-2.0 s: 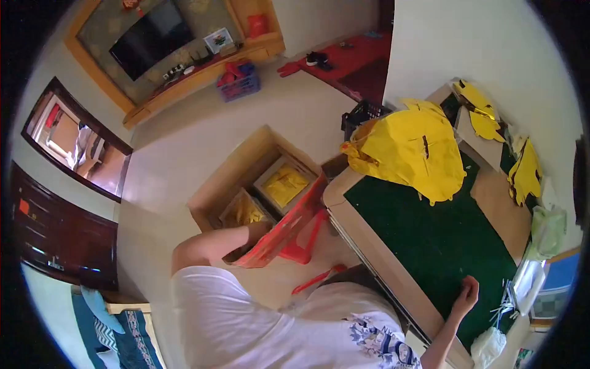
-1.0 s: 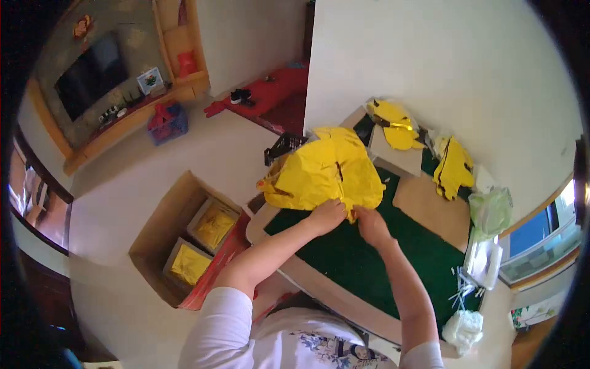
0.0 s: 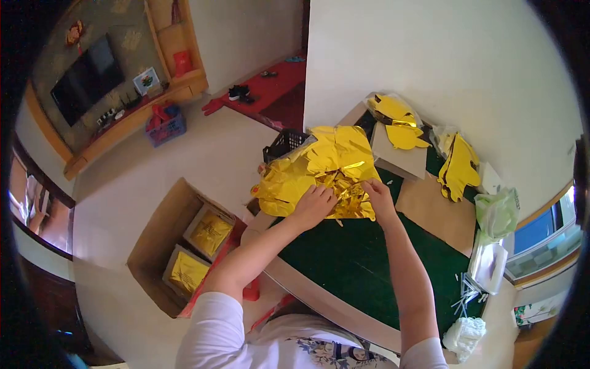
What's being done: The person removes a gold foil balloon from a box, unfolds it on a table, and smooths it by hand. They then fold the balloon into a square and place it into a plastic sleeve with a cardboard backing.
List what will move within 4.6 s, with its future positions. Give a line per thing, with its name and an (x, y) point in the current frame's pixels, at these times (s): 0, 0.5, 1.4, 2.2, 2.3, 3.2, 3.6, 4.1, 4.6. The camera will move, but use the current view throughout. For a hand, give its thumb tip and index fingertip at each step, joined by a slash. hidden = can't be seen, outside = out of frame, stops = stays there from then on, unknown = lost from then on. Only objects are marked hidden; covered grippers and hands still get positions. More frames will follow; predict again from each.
gold foil letter A balloon: (324, 172) (325, 169) (382, 131) (476, 180) (466, 203) (424, 251) stops
left hand: (327, 206)/(332, 198) (335, 201)/(333, 192) (340, 203)/(335, 189) (346, 194)/(346, 168) (343, 195)/(336, 172) (332, 199)/(326, 177) (333, 195)/(326, 179) (409, 213)/(413, 197) (448, 212)/(453, 198)
right hand: (362, 183)/(361, 187) (353, 184)/(361, 187) (437, 84)/(429, 80) (477, 235)/(474, 224) (449, 262)/(447, 254) (420, 293)/(424, 278) (418, 282)/(422, 267) (457, 208)/(459, 202) (460, 193)/(462, 195)

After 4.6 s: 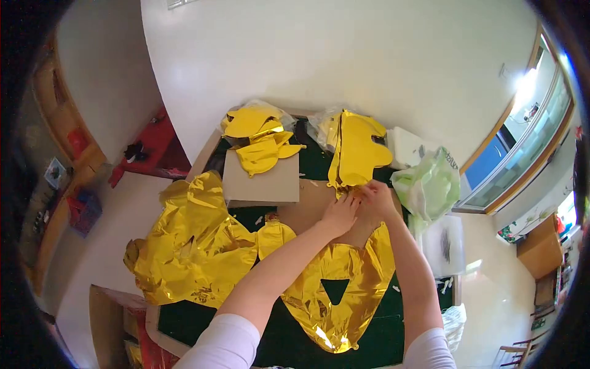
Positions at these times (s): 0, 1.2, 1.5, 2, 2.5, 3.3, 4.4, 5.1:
gold foil balloon with tabs: (360, 150) (394, 110) (398, 172) (339, 275) (334, 283) (343, 281) (348, 275) (348, 275)
left hand: (354, 217)/(356, 197) (357, 211)/(357, 192) (327, 264)/(330, 245) unknown
right hand: (363, 189)/(366, 191) (416, 120)/(414, 111) (392, 227)/(392, 220) (336, 351)/(337, 348) (361, 316)/(363, 307) (377, 300)/(382, 287) (366, 303)/(374, 290) (368, 304)/(377, 290)

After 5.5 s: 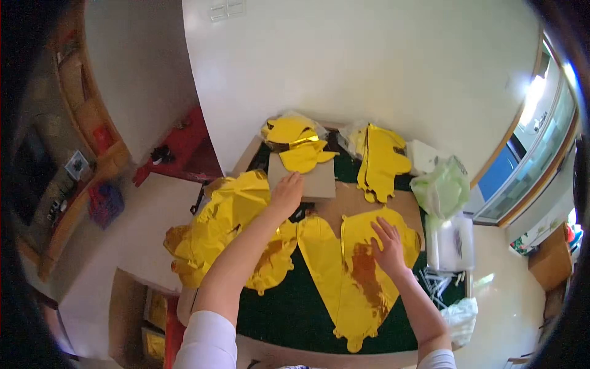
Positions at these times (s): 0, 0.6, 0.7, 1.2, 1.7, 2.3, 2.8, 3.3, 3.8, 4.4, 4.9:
gold foil balloon with red valve sticker: (299, 144) (302, 145) (302, 147) (306, 156) (308, 155) (303, 144) (294, 112) (269, 107) (238, 101) (185, 66) (252, 125)
left hand: (298, 189)/(300, 177) (310, 163)/(298, 161) (314, 166)/(300, 165) (307, 151)/(301, 150) (316, 162)/(316, 163) (305, 118)/(302, 115) (288, 50)/(286, 47) unknown
right hand: (374, 240)/(374, 224) (329, 181)/(326, 164) (325, 174)/(325, 159) (329, 169)/(331, 165) (331, 167)/(331, 167) (318, 167)/(318, 158) (297, 173)/(298, 160) unknown

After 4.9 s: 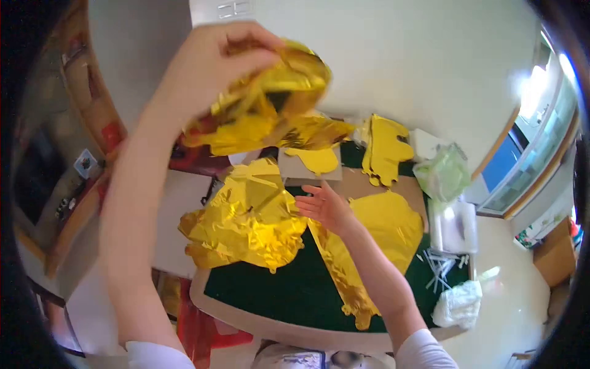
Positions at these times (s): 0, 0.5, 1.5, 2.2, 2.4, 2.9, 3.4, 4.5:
gold foil balloon with red valve sticker: (272, 106) (334, 278) (410, 179) (376, 256) (376, 258) (378, 253) stops
left hand: (267, 66)/(272, 56) (352, 328)/(361, 324) (367, 252)/(370, 242) (358, 247)/(360, 232) (370, 262)/(372, 249) (376, 258)/(377, 242) (377, 242)/(376, 224) unknown
right hand: (324, 182)/(305, 187) (354, 243)/(350, 244) (417, 189)/(414, 182) (388, 280)/(374, 279) (386, 275)/(373, 273) (399, 262)/(399, 252) stops

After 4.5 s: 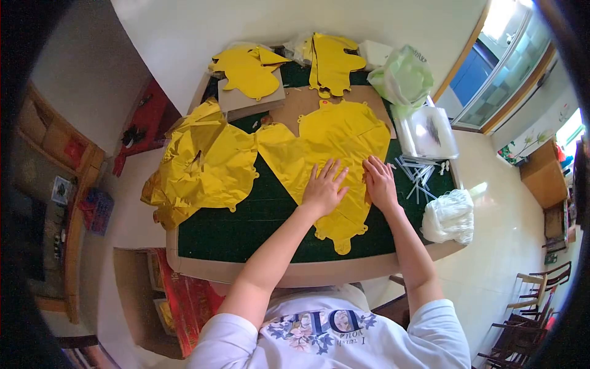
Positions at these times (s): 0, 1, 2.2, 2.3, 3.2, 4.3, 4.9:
right hand: (369, 174)/(367, 162) (369, 173)/(368, 161) (374, 159)/(382, 155) (373, 158)/(381, 154) (376, 160)/(374, 150) (356, 178)/(349, 165) (375, 115)/(379, 115)

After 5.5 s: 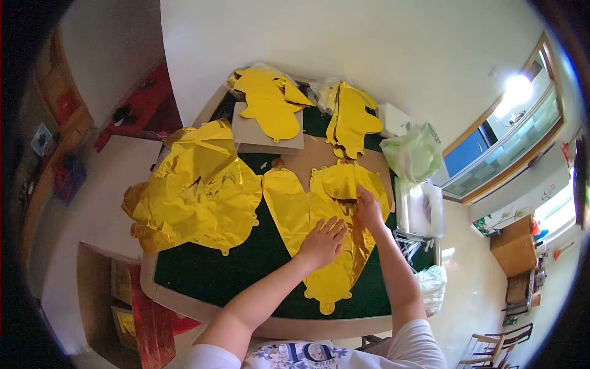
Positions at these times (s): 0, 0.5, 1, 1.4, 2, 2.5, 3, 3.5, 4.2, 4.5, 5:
right hand: (360, 198)/(357, 186) (352, 185)/(351, 175) (378, 182)/(385, 180) (381, 185)/(385, 185) (368, 192)/(365, 183) (357, 200)/(351, 191) (371, 179)/(377, 177) (361, 192)/(358, 183) (355, 201)/(353, 192) (351, 205)/(348, 195) (348, 208)/(347, 198)

